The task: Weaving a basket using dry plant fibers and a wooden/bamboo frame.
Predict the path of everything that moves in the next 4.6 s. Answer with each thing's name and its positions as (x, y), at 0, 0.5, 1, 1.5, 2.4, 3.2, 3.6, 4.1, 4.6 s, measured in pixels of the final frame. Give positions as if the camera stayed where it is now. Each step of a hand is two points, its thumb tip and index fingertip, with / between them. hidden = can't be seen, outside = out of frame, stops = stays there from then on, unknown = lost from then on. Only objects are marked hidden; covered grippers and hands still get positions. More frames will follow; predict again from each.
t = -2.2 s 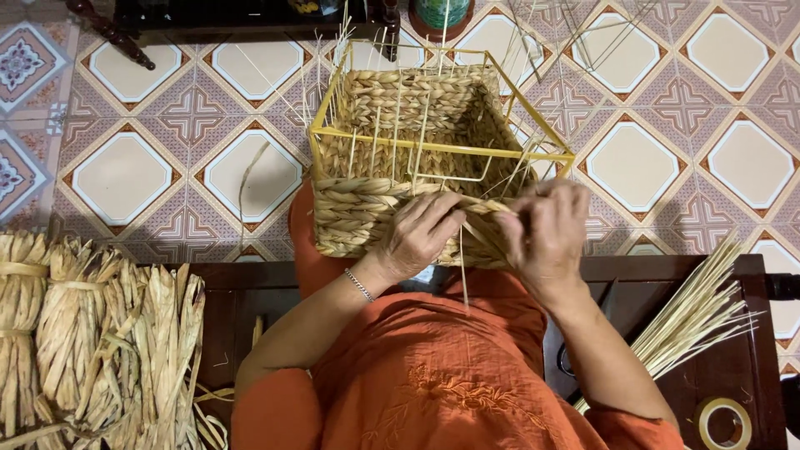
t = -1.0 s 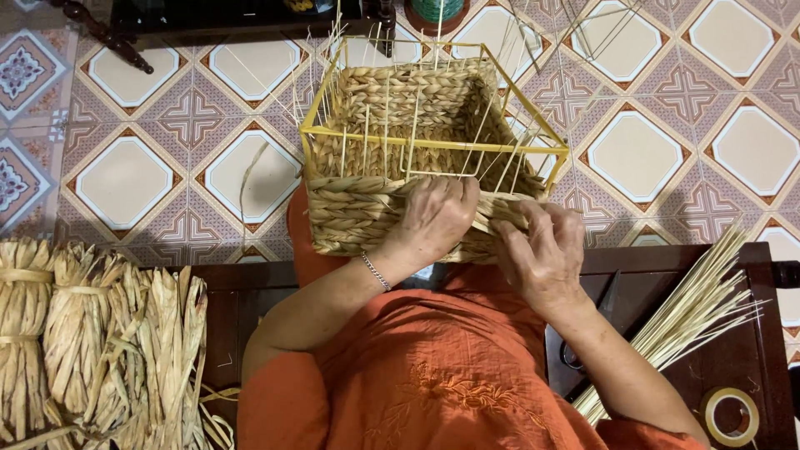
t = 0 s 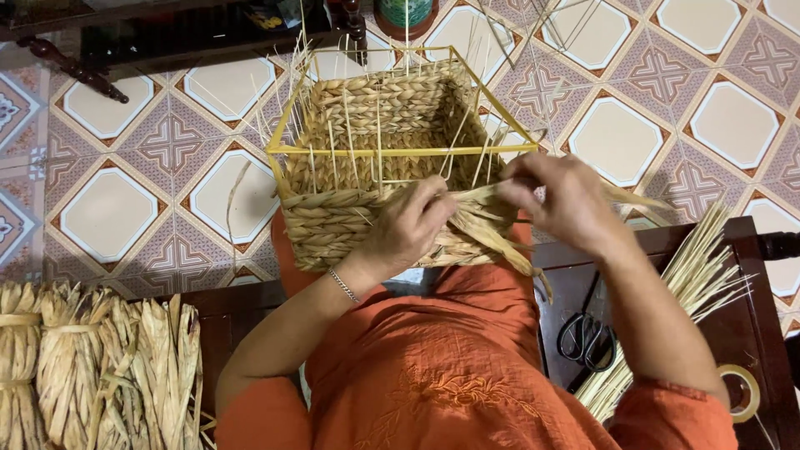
dried plant fiber strand: (512, 191) (481, 217) (487, 214) (581, 217) (489, 209) (507, 217) (565, 211) (516, 219) (516, 218)
left hand: (449, 209)/(450, 199) (447, 196)/(452, 185) (449, 182)/(457, 180) (450, 222)/(471, 199) (462, 197)/(461, 198) (477, 194)/(490, 181) (489, 235)/(489, 215) (492, 214)/(490, 214) (489, 173)/(507, 156)
right hand: (503, 184)/(510, 182) (487, 212)/(497, 209) (479, 250)/(502, 222) (490, 206)/(497, 203) (484, 206)/(515, 201) (520, 239)/(531, 233) (506, 198)/(520, 190) (505, 188)/(525, 198) (514, 207)/(522, 214)

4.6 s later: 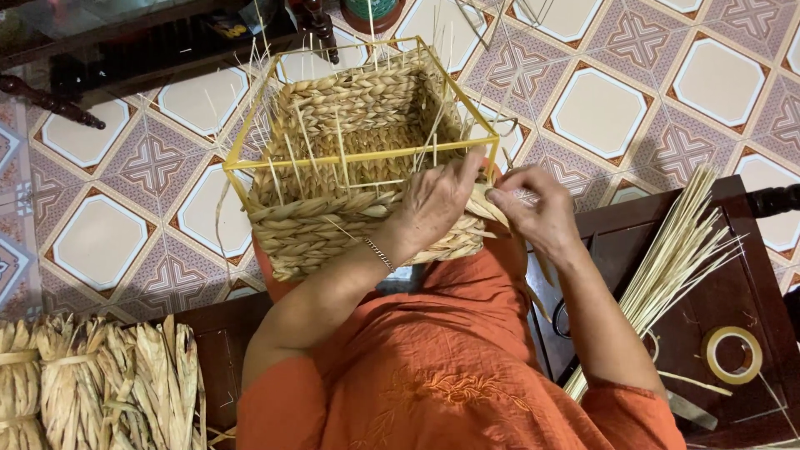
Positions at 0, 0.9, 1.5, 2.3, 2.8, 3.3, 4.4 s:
woven basket with yellow frame: (360, 159) (358, 161) (360, 165) (368, 160) (358, 173) (355, 175) (350, 172)
dried plant fiber strand: (494, 210) (523, 198) (579, 153) (442, 158) (482, 149) (571, 181) (354, 233)
left hand: (461, 168)/(476, 150) (478, 212)/(489, 180) (493, 187)/(470, 169) (282, 196)/(262, 193) (241, 213)/(252, 200) (246, 215)/(225, 202) (411, 208)/(429, 190)
right hand: (490, 199)/(500, 205) (533, 202)/(540, 197) (491, 157)/(487, 149) (513, 145)/(510, 157) (510, 134)/(504, 132) (651, 153)/(622, 162) (486, 190)/(482, 179)

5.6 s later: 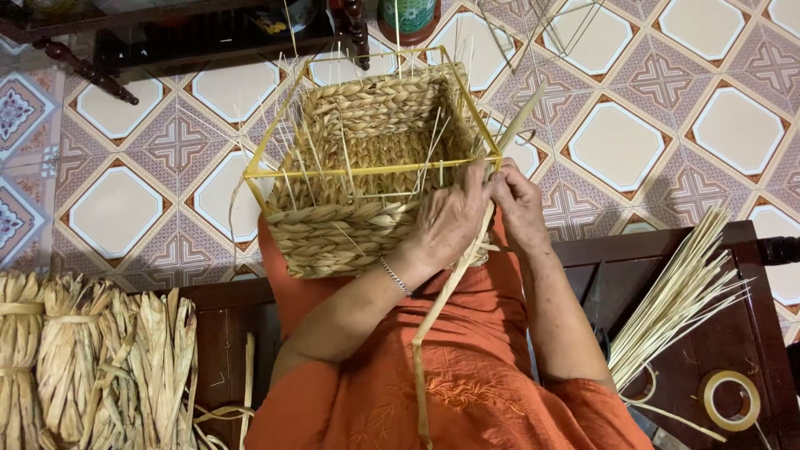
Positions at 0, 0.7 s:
left hand: (485, 187)/(483, 164) (485, 207)/(477, 181)
right hand: (494, 179)/(487, 191) (500, 183)/(511, 169)

